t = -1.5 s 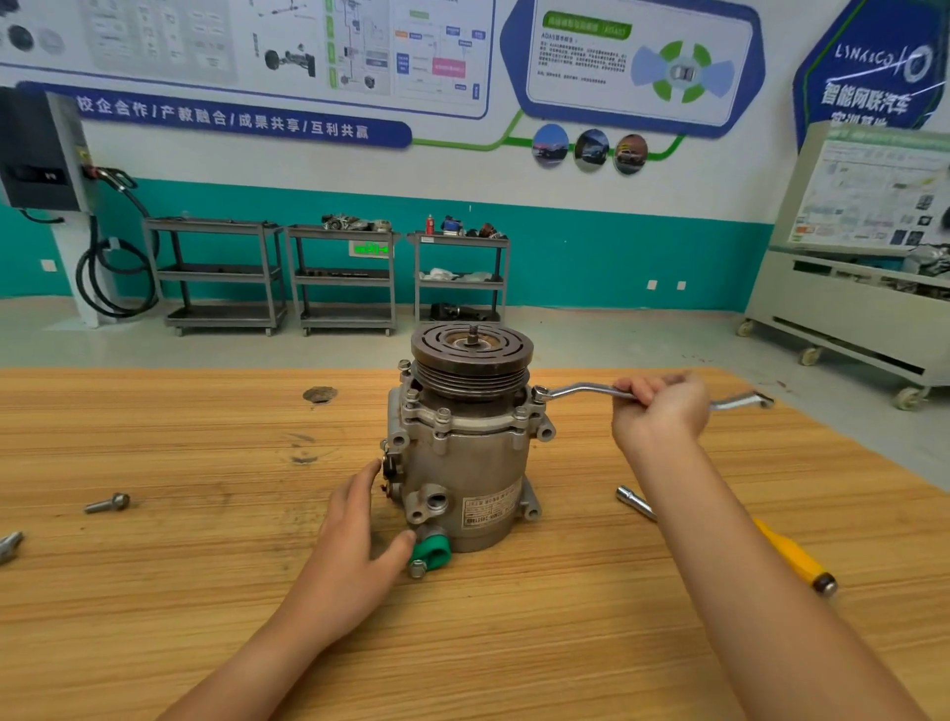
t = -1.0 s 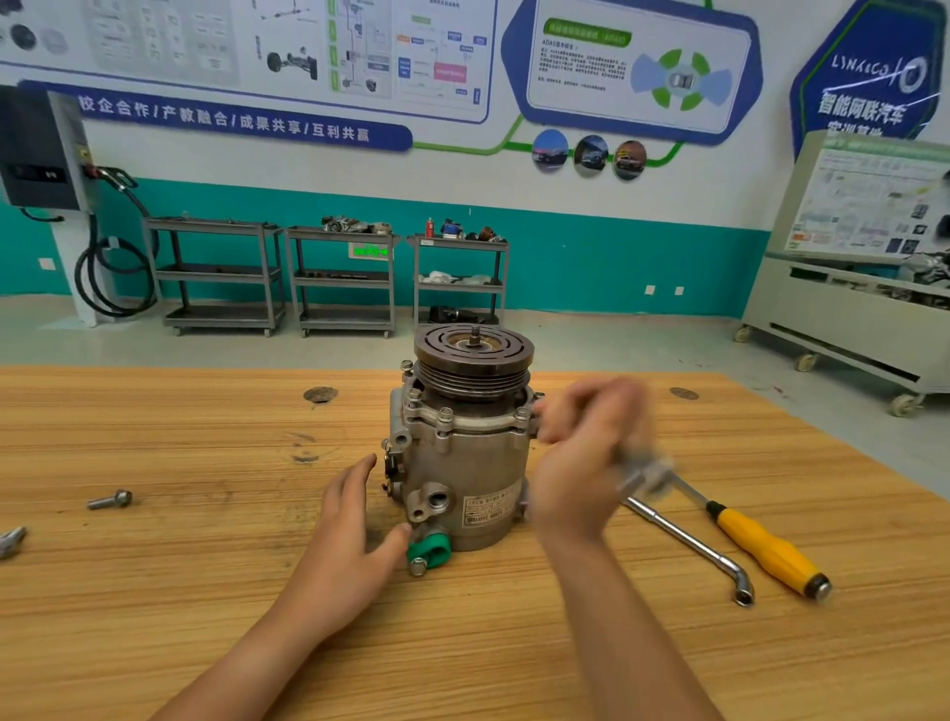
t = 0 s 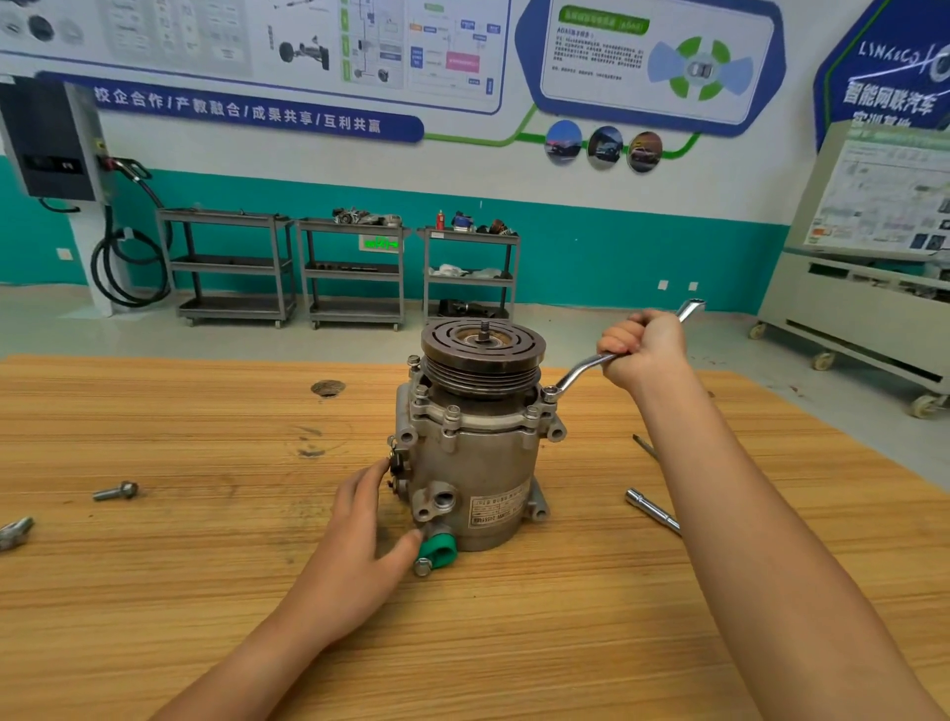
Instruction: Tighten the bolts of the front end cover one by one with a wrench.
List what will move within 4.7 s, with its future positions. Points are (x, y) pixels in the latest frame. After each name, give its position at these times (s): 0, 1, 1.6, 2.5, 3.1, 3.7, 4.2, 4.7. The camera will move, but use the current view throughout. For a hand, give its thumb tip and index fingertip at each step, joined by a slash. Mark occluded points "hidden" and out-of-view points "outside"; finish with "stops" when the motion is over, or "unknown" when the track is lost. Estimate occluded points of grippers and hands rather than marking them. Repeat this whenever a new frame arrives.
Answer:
silver offset ring wrench: (631, 348) (704, 363) (708, 409) (682, 383) (677, 387) (714, 349) (636, 353) (672, 375)
right hand: (631, 318)/(644, 324) (761, 321)/(723, 325) (754, 379)/(726, 392) (699, 363)/(693, 359) (700, 365)/(685, 358) (744, 313)/(747, 309) (634, 328)/(648, 327) (685, 352)/(687, 350)

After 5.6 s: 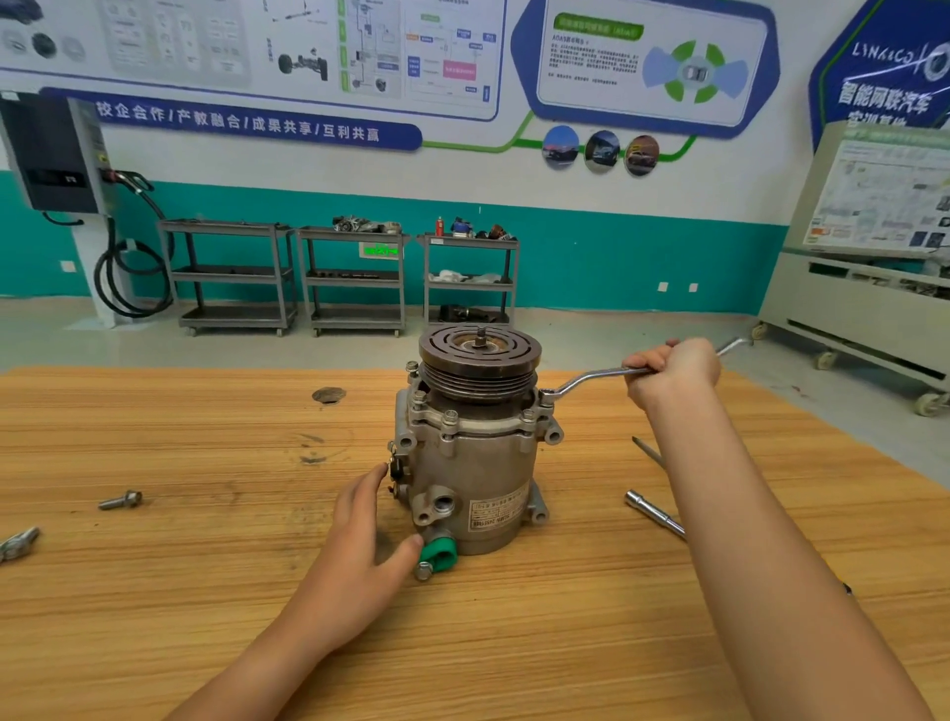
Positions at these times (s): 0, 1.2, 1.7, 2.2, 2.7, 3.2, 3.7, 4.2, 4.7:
silver offset ring wrench: (653, 367) (670, 357) (679, 420) (729, 362) (659, 372) (637, 476) (671, 375) (660, 387) (669, 451)
right hand: (666, 366)/(668, 345) (686, 344)/(705, 343) (726, 390)/(712, 403) (818, 302)/(772, 323) (681, 351)/(694, 353) (700, 461)/(687, 438) (697, 355)/(700, 328) (684, 386)/(692, 357) (718, 432)/(719, 417)

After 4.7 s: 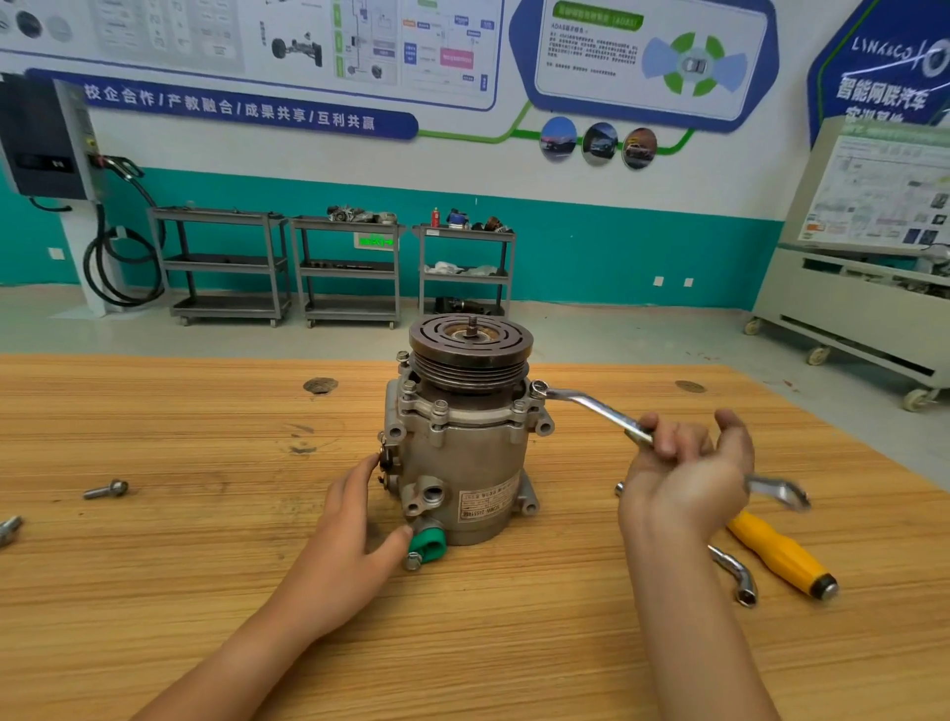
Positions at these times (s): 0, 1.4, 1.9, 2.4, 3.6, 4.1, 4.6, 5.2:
silver offset ring wrench: (659, 443) (664, 410) (605, 436) (667, 410) (667, 385) (663, 441) (668, 412) (690, 393)
right hand: (709, 424)/(709, 409) (632, 370)/(621, 352) (604, 368)/(574, 349) (641, 369)/(616, 363) (630, 374)/(631, 353) (628, 398)/(635, 378) (623, 392)/(630, 370) (665, 367)/(662, 350)

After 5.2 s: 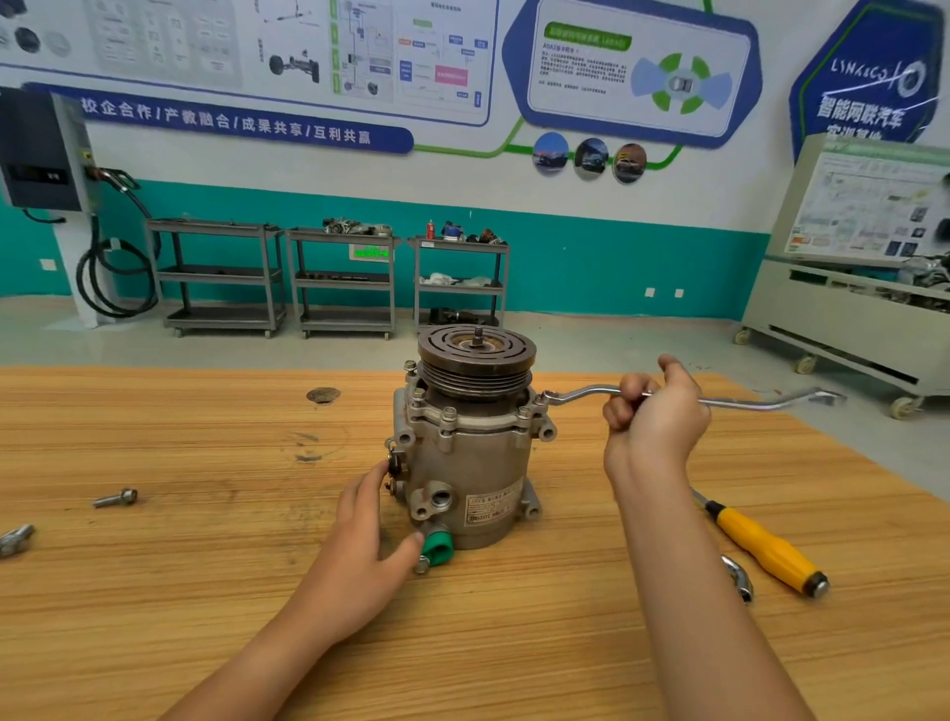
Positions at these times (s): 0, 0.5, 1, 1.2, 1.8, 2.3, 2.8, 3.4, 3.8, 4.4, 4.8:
silver offset ring wrench: (686, 398) (666, 400) (664, 386) (655, 439) (684, 415) (640, 451) (660, 449) (631, 357) (666, 429) (674, 393) (669, 393)
right hand: (662, 374)/(659, 358) (648, 369)/(638, 356) (635, 366)/(629, 357) (639, 395)/(633, 384) (648, 373)/(643, 365) (619, 396)/(608, 383) (633, 391)/(624, 376) (597, 341)/(592, 340) (630, 385)/(622, 376) (650, 363)/(637, 367) (619, 374)/(617, 361)

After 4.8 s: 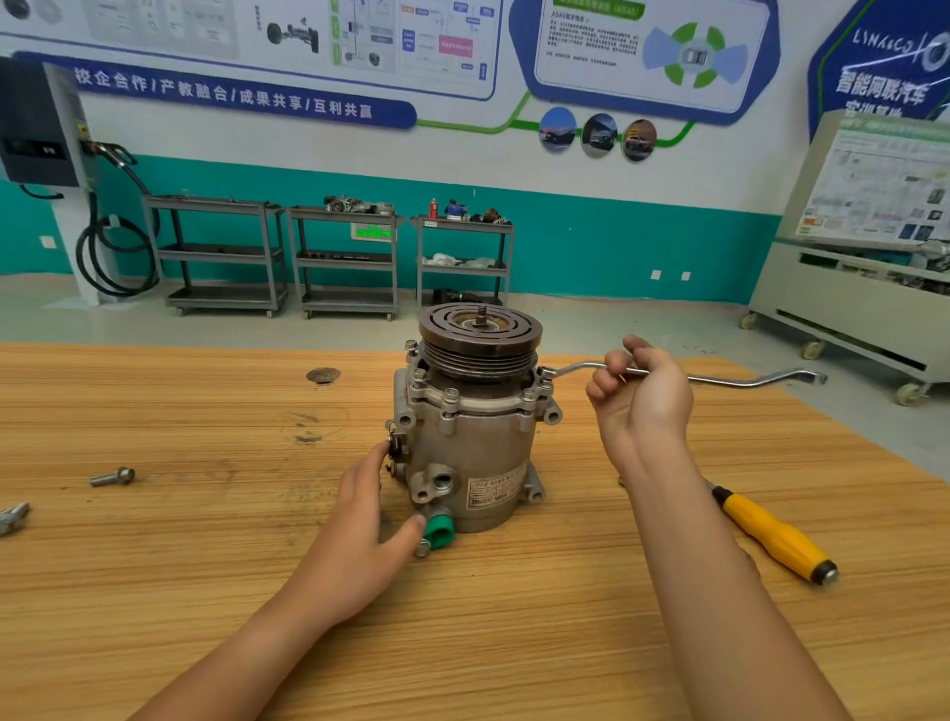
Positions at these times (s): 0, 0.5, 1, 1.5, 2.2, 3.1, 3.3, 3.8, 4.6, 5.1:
silver offset ring wrench: (680, 376) (674, 412) (678, 373) (663, 354) (660, 418) (678, 342) (659, 355) (662, 346) (643, 424) (662, 347)
right hand: (627, 356)/(626, 342) (618, 383)/(617, 370) (629, 368)/(625, 347) (626, 337)/(626, 315) (646, 371)/(634, 353) (714, 306)/(658, 321) (676, 327)/(643, 333) (661, 328)/(634, 325) (642, 382)/(634, 360) (645, 333)/(636, 311)

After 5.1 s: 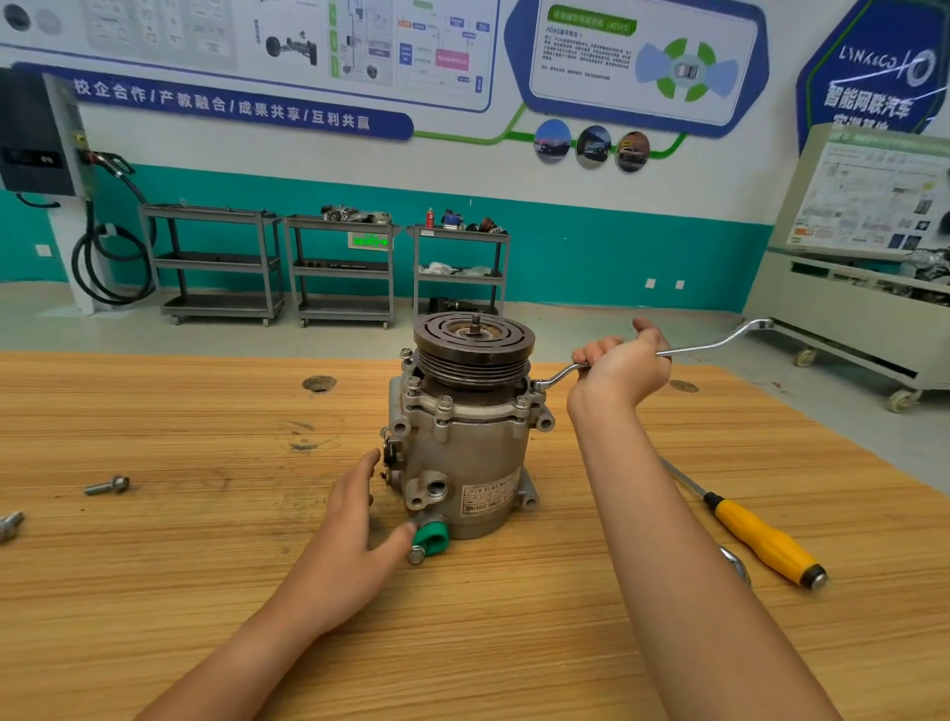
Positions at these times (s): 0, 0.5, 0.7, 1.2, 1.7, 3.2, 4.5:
silver offset ring wrench: (652, 355) (666, 403) (647, 429) (677, 352) (662, 391) (671, 387) (688, 366)
left hand: (415, 519)/(377, 435) (421, 522)/(382, 437) (420, 523)/(381, 437) (419, 519)/(380, 437) (416, 518)/(378, 436) (418, 517)/(376, 433) (377, 379)/(358, 343)
right hand: (635, 341)/(626, 321) (645, 364)/(628, 361) (630, 381)/(614, 376) (654, 333)/(655, 302) (635, 361)/(625, 339) (645, 355)/(632, 340) (658, 327)/(657, 314)

